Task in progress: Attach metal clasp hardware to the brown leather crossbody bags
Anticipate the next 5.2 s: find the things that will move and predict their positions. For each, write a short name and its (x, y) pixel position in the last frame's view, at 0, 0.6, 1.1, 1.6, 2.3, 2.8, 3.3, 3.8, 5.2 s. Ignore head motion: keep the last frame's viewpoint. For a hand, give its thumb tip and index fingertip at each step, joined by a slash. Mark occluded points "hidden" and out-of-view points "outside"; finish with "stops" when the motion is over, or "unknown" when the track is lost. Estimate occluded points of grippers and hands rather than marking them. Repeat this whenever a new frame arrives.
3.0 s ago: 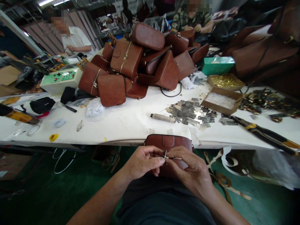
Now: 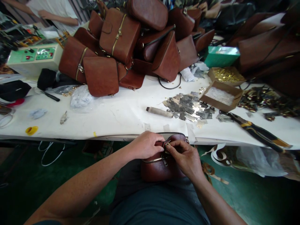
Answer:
brown leather crossbody bag: (162, 162) (162, 166) (152, 178) (155, 177) (158, 177) (157, 175) (159, 175) (152, 173) (148, 173)
gold metal clasp: (166, 146) (166, 156) (156, 152) (156, 155) (157, 154) (155, 151) (153, 149) (151, 146) (149, 150)
left hand: (163, 149)/(163, 149) (162, 157)/(167, 155) (152, 153)/(154, 152) (153, 158)/(157, 154) (153, 157)/(158, 153) (151, 156)/(155, 152) (150, 156)/(153, 152) (148, 150)/(149, 146) (147, 152)/(151, 149)
right hand: (167, 145)/(168, 148) (170, 155)/(167, 153) (158, 156)/(157, 154) (158, 158)/(157, 159) (160, 156)/(158, 160) (155, 155)/(154, 160) (153, 153)/(152, 162) (151, 149)/(151, 155) (153, 150)/(157, 154)

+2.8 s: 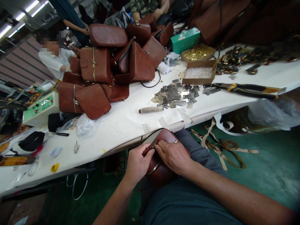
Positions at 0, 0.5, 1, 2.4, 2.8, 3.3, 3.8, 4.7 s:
brown leather crossbody bag: (163, 164) (164, 163) (159, 164) (156, 165) (142, 157) (132, 164) (154, 153) (151, 149)
left hand: (153, 150)/(156, 145) (152, 150)/(154, 146) (149, 146)/(151, 142) (148, 148)/(151, 144) (142, 161)/(145, 159) (181, 220)/(166, 183) (161, 147)/(161, 148) (161, 157)/(162, 139)
right hand: (157, 147)/(159, 152) (154, 146)/(157, 155) (151, 144)/(154, 149) (152, 143)/(158, 146) (144, 155)/(152, 155) (153, 154)/(157, 154) (165, 134)/(167, 137) (167, 129)/(170, 133)

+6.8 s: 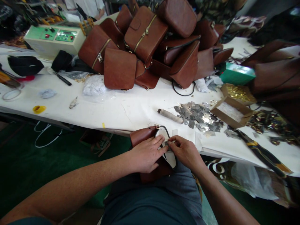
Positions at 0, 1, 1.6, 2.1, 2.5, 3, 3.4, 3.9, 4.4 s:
tape-wrapped hand tool: (170, 116) (170, 116) (170, 116) (170, 116) (170, 116) (169, 113) (177, 131) (165, 131) (169, 134)
left hand: (157, 165)/(168, 145) (158, 162)/(168, 146) (158, 163)/(167, 147) (158, 163)/(168, 147) (159, 163)/(168, 147) (159, 163)/(168, 146) (159, 161)/(167, 146) (162, 155)/(167, 145) (158, 155)/(164, 142)
right hand: (169, 143)/(168, 143) (170, 144)/(170, 142) (172, 149)/(172, 152) (172, 147)/(173, 153) (172, 147)/(175, 150) (164, 113)/(164, 109) (177, 114)/(175, 121) (154, 127)/(159, 136) unknown

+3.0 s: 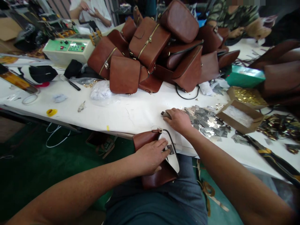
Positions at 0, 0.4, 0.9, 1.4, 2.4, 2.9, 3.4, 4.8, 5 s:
brown leather crossbody bag: (156, 159) (155, 159) (154, 159) (155, 160) (156, 163) (160, 173) (175, 173) (180, 172) (181, 171)
tape-wrapped hand tool: (172, 117) (178, 135) (166, 135) (170, 139) (180, 145) (190, 161) (187, 140) stops
left hand: (161, 168)/(171, 150) (161, 166)/(169, 150) (163, 159)/(169, 149) (160, 159)/(167, 146) (161, 158)/(165, 148) (173, 164)/(165, 151) (166, 160)/(163, 152) (176, 157)/(168, 154) (176, 157)/(168, 154)
right hand: (166, 117)/(166, 112) (178, 118)/(176, 125) (155, 131)/(160, 139) unknown

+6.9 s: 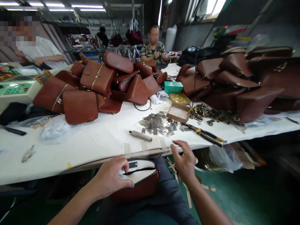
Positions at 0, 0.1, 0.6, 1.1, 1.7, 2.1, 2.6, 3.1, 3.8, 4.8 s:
brown leather crossbody bag: (137, 184) (140, 185) (143, 181) (142, 180) (140, 179) (138, 179) (134, 180) (134, 182) (143, 186) (144, 182)
small metal backing plate: (133, 165) (135, 166) (142, 158) (141, 158) (141, 157) (139, 157) (137, 158) hidden hidden hidden
white tape strip: (193, 159) (187, 155) (188, 154) (192, 159) (193, 157) (194, 156) (170, 160) (177, 165) (186, 165) (191, 165)
left hand: (130, 181)/(126, 172) (133, 183)/(127, 173) (140, 178)/(136, 166) (140, 173)/(136, 164) (140, 174)/(137, 161) (139, 174)/(136, 158) (138, 174)/(138, 152) (139, 169)/(137, 156) (142, 163)/(144, 162) (142, 163)/(141, 163)
right hand: (172, 144)/(172, 141) (187, 149)/(188, 147) (189, 153)/(189, 154) (188, 156)/(191, 160) (188, 155)/(189, 154) (188, 154)/(190, 156) (141, 161)/(142, 164) (142, 161)/(143, 162) (150, 163)/(150, 167) (189, 149)/(187, 154)

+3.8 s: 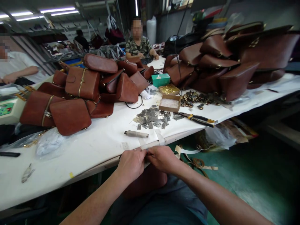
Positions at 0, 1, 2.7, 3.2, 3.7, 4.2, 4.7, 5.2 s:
brown leather crossbody bag: (125, 89) (125, 89) (125, 89) (122, 88) (123, 91) (111, 162) (116, 182) (143, 168)
white tape strip: (184, 151) (190, 150) hidden hidden hidden (188, 145) stops
right hand: (149, 156)/(150, 159) (184, 135)/(184, 141) (134, 101)/(134, 96) (117, 87)/(123, 85) (117, 94)/(118, 93) (122, 174)/(110, 176) (133, 165)/(128, 161) (148, 149)/(149, 150)

